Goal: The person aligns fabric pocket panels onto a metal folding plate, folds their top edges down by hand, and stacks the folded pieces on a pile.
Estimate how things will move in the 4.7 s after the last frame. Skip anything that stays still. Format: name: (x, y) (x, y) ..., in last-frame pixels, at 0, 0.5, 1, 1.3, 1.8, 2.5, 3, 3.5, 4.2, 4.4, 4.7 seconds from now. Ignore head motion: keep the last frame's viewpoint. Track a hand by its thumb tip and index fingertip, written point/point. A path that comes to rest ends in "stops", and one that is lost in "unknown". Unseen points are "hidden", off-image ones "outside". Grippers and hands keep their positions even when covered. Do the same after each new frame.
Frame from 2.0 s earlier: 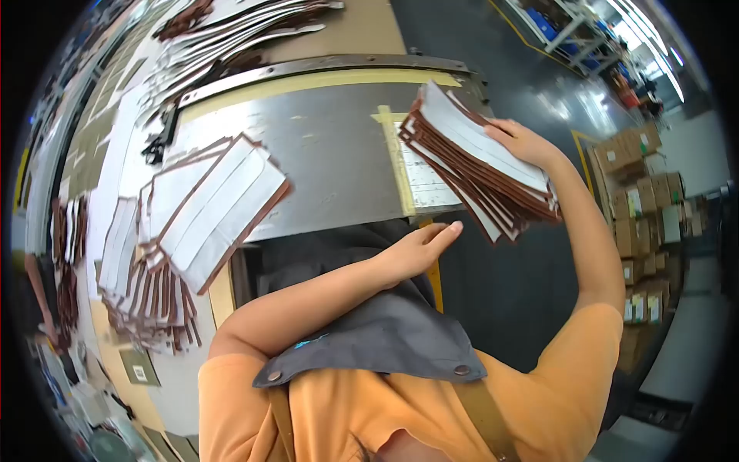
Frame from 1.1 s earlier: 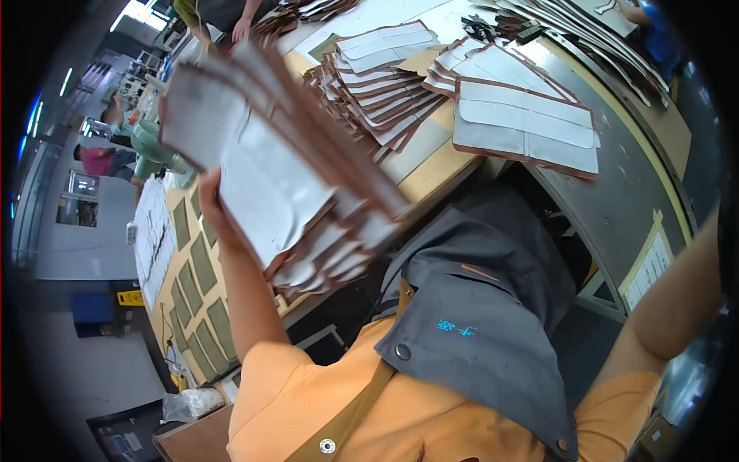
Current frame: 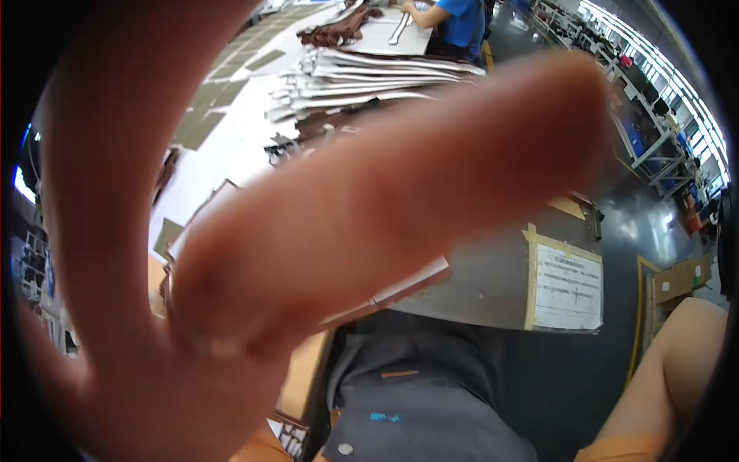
white pocket panel with brown edges: (387, 289) (362, 265) (426, 209) (456, 182) (452, 182) (458, 185) (455, 188) (457, 190) (467, 172) (465, 157) (437, 181)
right hand: (280, 240)/(266, 178) (423, 202)/(428, 175) unknown

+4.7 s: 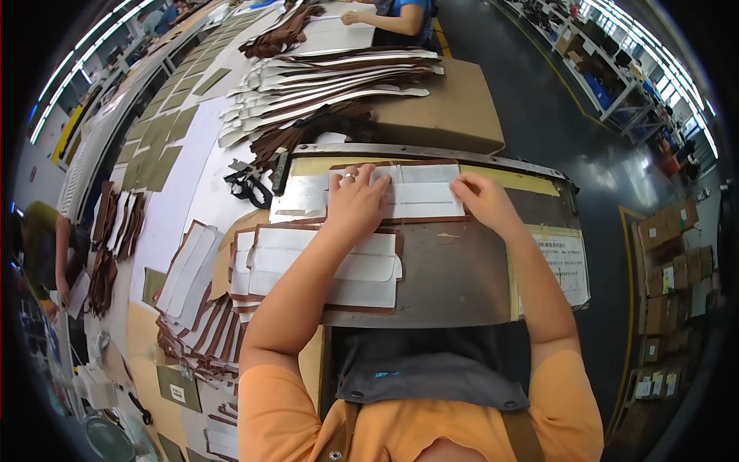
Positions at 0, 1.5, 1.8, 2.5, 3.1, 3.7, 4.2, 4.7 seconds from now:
white pocket panel with brown edges: (398, 192) (421, 190) (417, 192) (517, 233) (535, 243) stops
white pocket panel with brown edges: (324, 269) (324, 269) (324, 269) (324, 269) (389, 208) (412, 191) stops
left hand: (384, 198)/(382, 177) (397, 193)/(384, 161) (397, 189)/(379, 160) (341, 210)/(335, 197) (348, 194)/(348, 168) (381, 191)/(370, 168) (380, 190)/(373, 168) (373, 189)/(373, 172)
right hand: (450, 190)/(450, 195) (400, 175)/(393, 161) (426, 176)/(425, 170) (545, 241)/(543, 228) (446, 176)/(442, 158) (461, 191)/(458, 174) (468, 198)/(459, 174) (436, 178)/(431, 164)

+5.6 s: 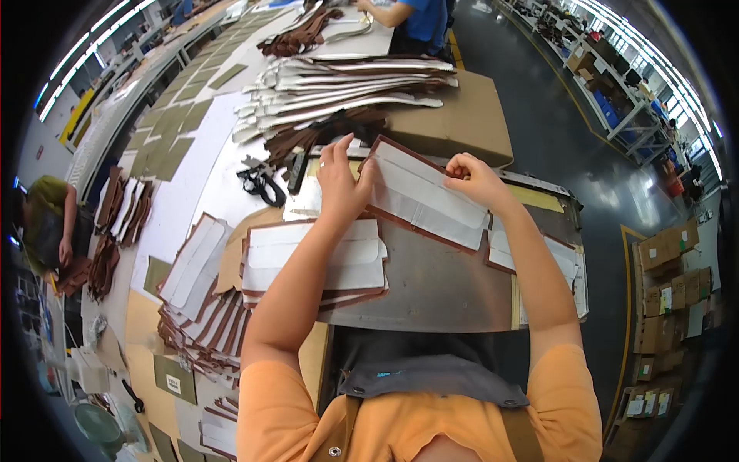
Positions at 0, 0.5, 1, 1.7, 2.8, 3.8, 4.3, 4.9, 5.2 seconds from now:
white pocket panel with brown edges: (425, 194) (418, 208) (433, 196) (430, 197) (433, 202) (568, 264) stops
white pocket panel with brown edges: (314, 256) (314, 256) (314, 256) (314, 256) (314, 256) (314, 256) (371, 235) (443, 202) (449, 202)
left hand: (370, 165)/(349, 136) (387, 197)/(387, 182) (403, 200)/(401, 175) (402, 198)/(397, 177) (387, 175)/(372, 157) (493, 196)/(492, 187) (418, 202)/(422, 185) (410, 201)/(400, 176) (417, 203)/(409, 176)
right hand: (446, 182)/(450, 176) (451, 223)/(455, 230) (467, 200)/(464, 182) (468, 197)/(460, 183) (486, 195)/(487, 184) (471, 222)/(470, 206) (434, 198)/(427, 195) (496, 188)/(496, 183) (494, 204)/(494, 191)

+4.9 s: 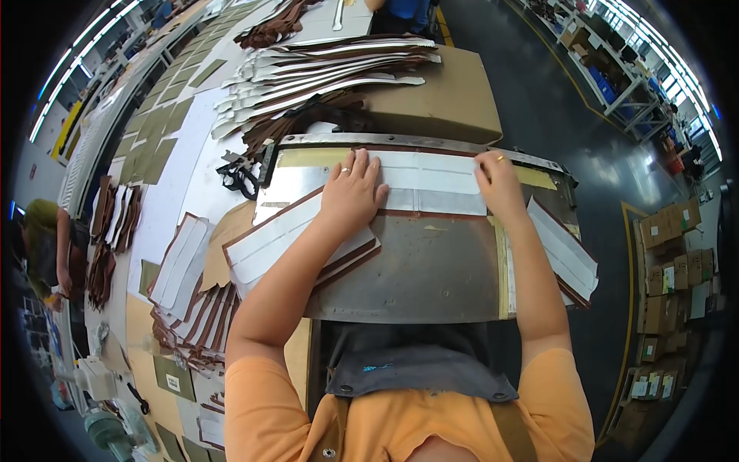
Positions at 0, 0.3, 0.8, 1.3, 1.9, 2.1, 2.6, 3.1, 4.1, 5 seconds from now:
white pocket panel with brown edges: (418, 184) (425, 183) (422, 179) (416, 183) (409, 180) (410, 187) (434, 179) (427, 181) (433, 180) (433, 187)
left hand: (383, 185)/(372, 159) (391, 186)/(381, 159) (381, 180)/(376, 154) (380, 183)/(374, 160) (373, 175)/(365, 152) (373, 180)/(363, 153) (360, 148)/(349, 136) (382, 190)/(386, 169) (392, 183)/(398, 159) (394, 176)/(390, 149)
right hand: (477, 166)/(478, 160) (476, 184)/(476, 169) (470, 187)/(466, 167) (473, 185)/(465, 170) (378, 162)/(371, 149) (399, 169)/(401, 155) (456, 156)/(461, 154) (446, 187)/(450, 191) (469, 188)/(462, 170) (407, 168)/(399, 158)

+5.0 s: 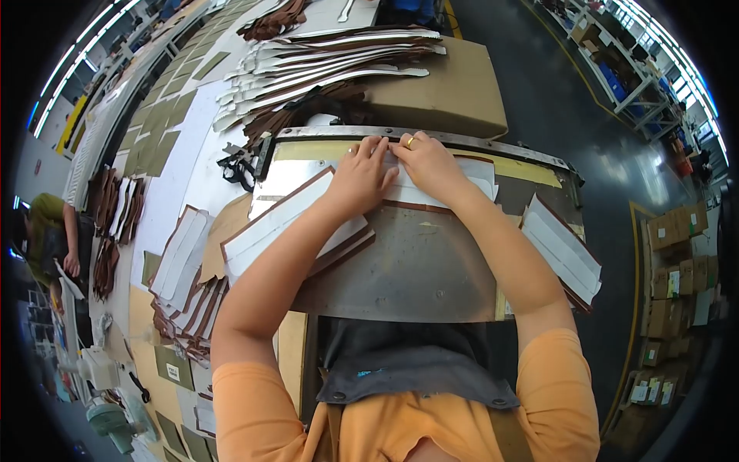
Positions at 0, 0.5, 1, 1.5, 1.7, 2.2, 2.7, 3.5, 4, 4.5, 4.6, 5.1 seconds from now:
white pocket panel with brown edges: (432, 181) (433, 182) (568, 238) (566, 250) stops
white pocket panel with brown edges: (293, 225) (293, 225) (293, 225) (352, 228) (354, 221) (368, 207) (403, 177) (408, 175) (407, 179) (402, 180) (404, 180) (402, 198)
left hand: (390, 170)/(387, 142) (391, 169)/(378, 144) (401, 171)/(388, 149) (501, 305)/(494, 289) (501, 293)/(495, 278) (368, 289)/(380, 262) (359, 251)/(362, 219) (368, 175)/(358, 147) (368, 175)/(360, 151) (360, 179)/(357, 156) (357, 178)/(355, 155) (348, 157)/(337, 141)
right hand: (404, 162)/(396, 151) (496, 177)/(497, 170) (622, 257)/(629, 242) (410, 187)/(410, 171) (411, 188)/(410, 180) (445, 175)/(449, 173) (464, 147)/(467, 143) (463, 179)/(461, 159) (468, 186)/(459, 161) (426, 170)/(421, 157) (385, 159)/(378, 144) (370, 162)/(374, 152)

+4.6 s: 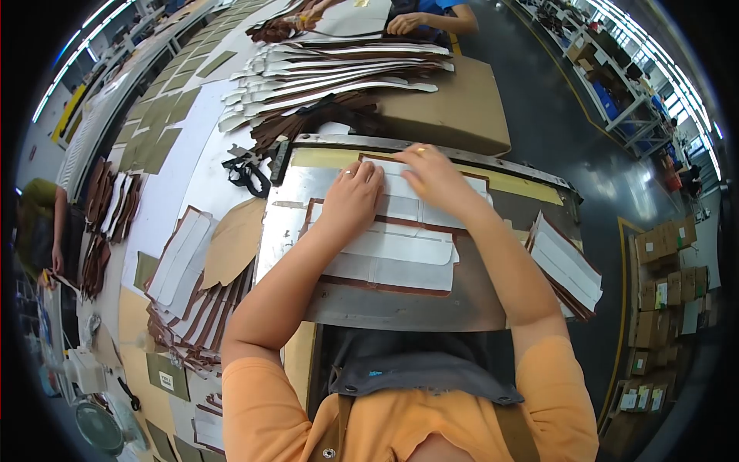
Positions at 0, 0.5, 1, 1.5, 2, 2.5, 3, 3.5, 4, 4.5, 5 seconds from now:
white pocket panel with brown edges: (421, 194) (416, 211) (438, 157) (427, 183) (429, 187) (431, 187) (426, 186) (430, 188) (463, 199) (568, 261) (568, 261)
white pocket panel with brown edges: (379, 248) (379, 248) (379, 248) (379, 248) (379, 248) (379, 248) (379, 248) (379, 248) (379, 248) (405, 201) (414, 189)
left hand: (378, 190)/(377, 167) (370, 168)/(359, 151) (363, 144)/(345, 114) (383, 194)/(388, 183) (386, 191)/(387, 171) (388, 187)/(392, 166) (387, 188)/(391, 169) (394, 181)/(380, 156) (373, 203)/(368, 179) (396, 205)/(394, 179) (387, 191)/(385, 165)
right hand: (408, 172)/(402, 157) (390, 174)/(394, 164) (476, 119)/(468, 119) (481, 203)/(480, 214) (467, 200)/(462, 182) (467, 197)/(464, 179) (415, 171)/(409, 155) (457, 176)/(456, 168) (539, 208)/(542, 188) (564, 234)/(563, 223) (463, 195)/(462, 177)

